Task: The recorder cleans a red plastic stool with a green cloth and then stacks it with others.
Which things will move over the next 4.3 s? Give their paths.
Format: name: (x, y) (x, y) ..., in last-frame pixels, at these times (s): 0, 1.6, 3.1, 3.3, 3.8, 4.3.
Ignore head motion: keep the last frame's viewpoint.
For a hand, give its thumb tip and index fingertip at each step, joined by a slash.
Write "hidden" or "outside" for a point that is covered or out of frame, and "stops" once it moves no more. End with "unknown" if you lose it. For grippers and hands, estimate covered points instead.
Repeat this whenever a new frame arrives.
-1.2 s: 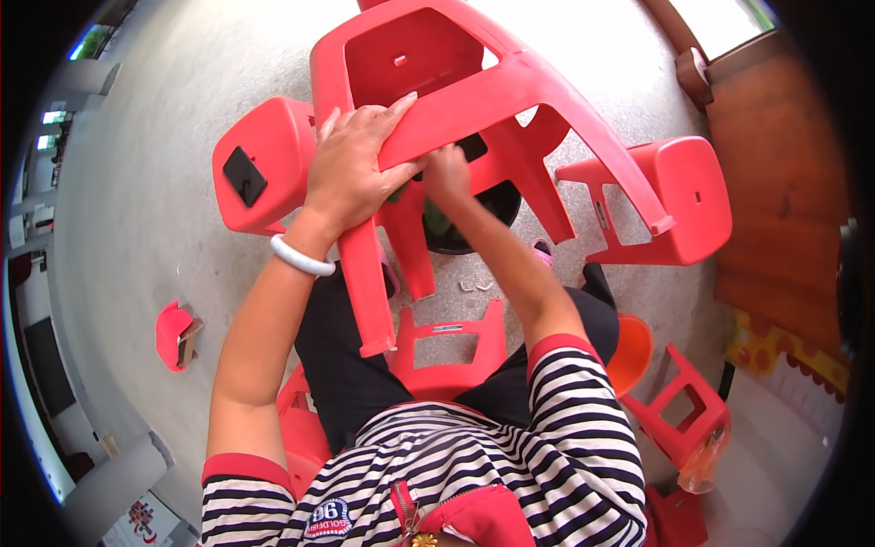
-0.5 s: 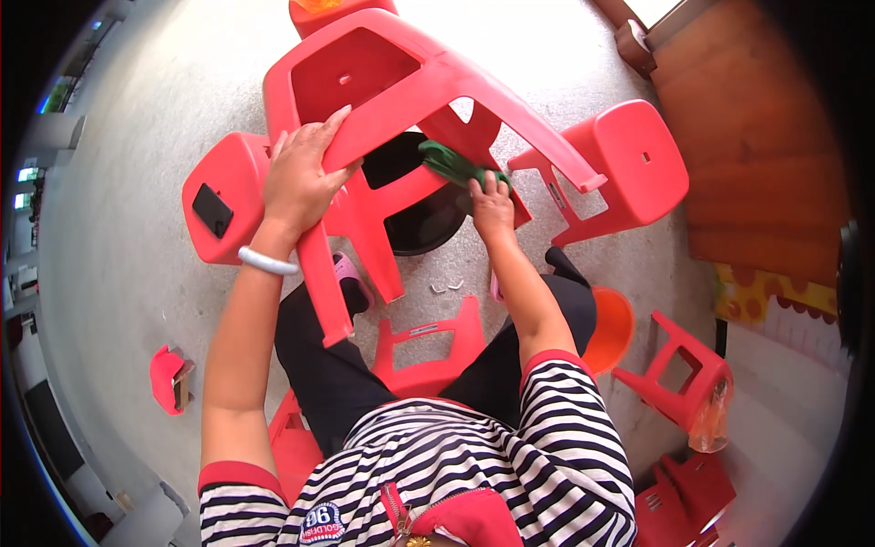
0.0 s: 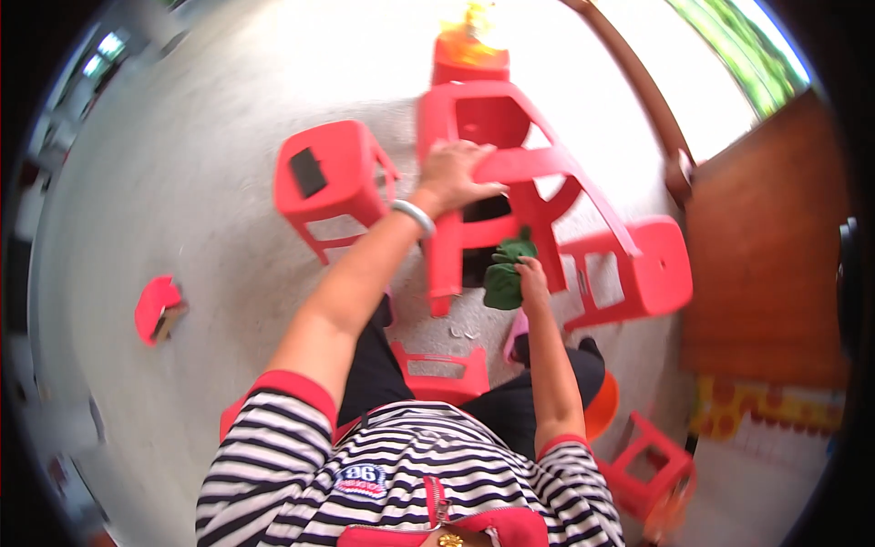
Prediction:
red plastic stool: (499, 178) (490, 185) (503, 207) (485, 216) (490, 152) (72, 259)
green cloth: (509, 271) (512, 230) (526, 245) (524, 249) (599, 226) (378, 217)
left hand: (502, 189)/(489, 145) (324, 165)/(287, 167) (427, 180)/(456, 184) (429, 200)/(443, 208) (352, 178)/(385, 140) (77, 388)/(67, 329)
right hand: (515, 264)/(516, 256) (516, 191)/(506, 193) (525, 206)/(515, 211) (524, 218)/(515, 224) (574, 169)/(579, 142) (348, 160)/(329, 141)

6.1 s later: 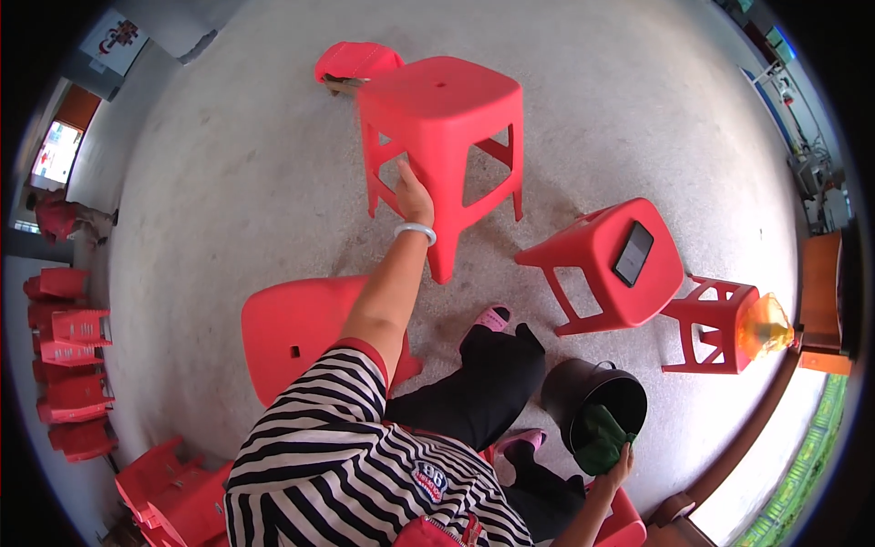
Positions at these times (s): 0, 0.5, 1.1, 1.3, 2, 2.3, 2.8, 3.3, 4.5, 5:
red plastic stool: (442, 144) (460, 179) (462, 179) (462, 179) (462, 179) (462, 179) (462, 179) (453, 177) (335, 114) (291, 88)
green cloth: (600, 440) (611, 434) (603, 436) (586, 404) (587, 409) hidden hidden hidden hidden hidden
left hand: (397, 161)/(416, 158) (451, 185)/(454, 196) (367, 330)/(356, 300) (367, 336)/(366, 315) (388, 338)/(386, 319) (389, 362)/(386, 341) (398, 350)/(399, 332) (410, 355)/(399, 335) (425, 335)/(427, 325) (422, 369)/(420, 373)
right hand: (628, 444)/(626, 439) (637, 440)/(638, 431) (615, 416)/(618, 411) (570, 400)/(596, 391) (590, 408)/(593, 399) (546, 332)/(551, 325) (517, 186)/(523, 216) (495, 174)/(493, 194) (321, 50)/(327, 68) (280, 58)/(293, 75)

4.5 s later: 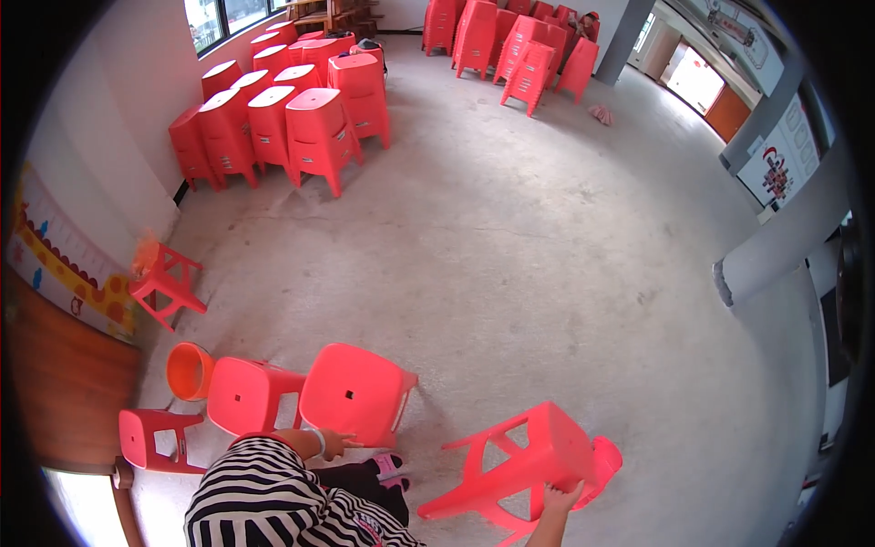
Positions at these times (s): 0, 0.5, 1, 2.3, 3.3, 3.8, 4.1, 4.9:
red plastic stool: (526, 468) (574, 442) (546, 452) (568, 303) (519, 167) (472, 124) (411, 95) (309, 61)
left hand: (328, 458)/(336, 459) (309, 443)/(309, 437) (310, 472)/(308, 469) (411, 432)/(404, 427) (428, 178)/(428, 186) (374, 208)/(373, 221) (362, 130)/(373, 140) (288, 57)/(289, 60)
right hand: (586, 480)/(572, 474) (605, 445)/(588, 444) (602, 429)/(587, 436) (595, 288)/(583, 296) (534, 124)/(526, 145) (483, 92)/(476, 107) (437, 55)/(428, 69) (334, 19)/(325, 26)

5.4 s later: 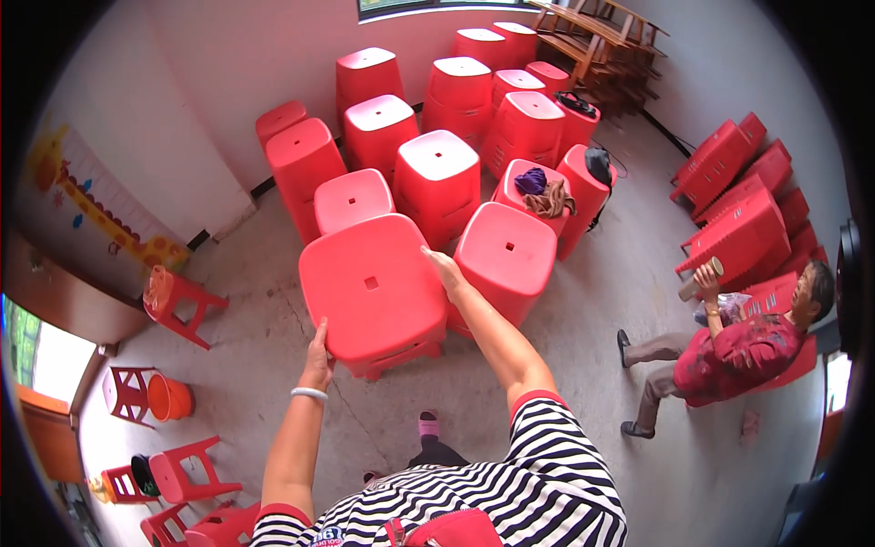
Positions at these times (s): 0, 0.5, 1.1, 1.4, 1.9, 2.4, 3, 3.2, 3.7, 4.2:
left hand: (321, 318)/(335, 317) (333, 379)/(339, 380) (320, 537)/(326, 536) outside outside outside outside outside outside (285, 540)/(292, 538)
right hand: (425, 245)/(415, 251) (442, 304)/(441, 308) (484, 435)/(499, 440) (390, 402)/(393, 402) (442, 428)/(449, 424) (385, 396)/(391, 392) (352, 335)/(354, 336) (322, 345)/(324, 347) (302, 424)/(309, 421) (304, 370)/(305, 366)

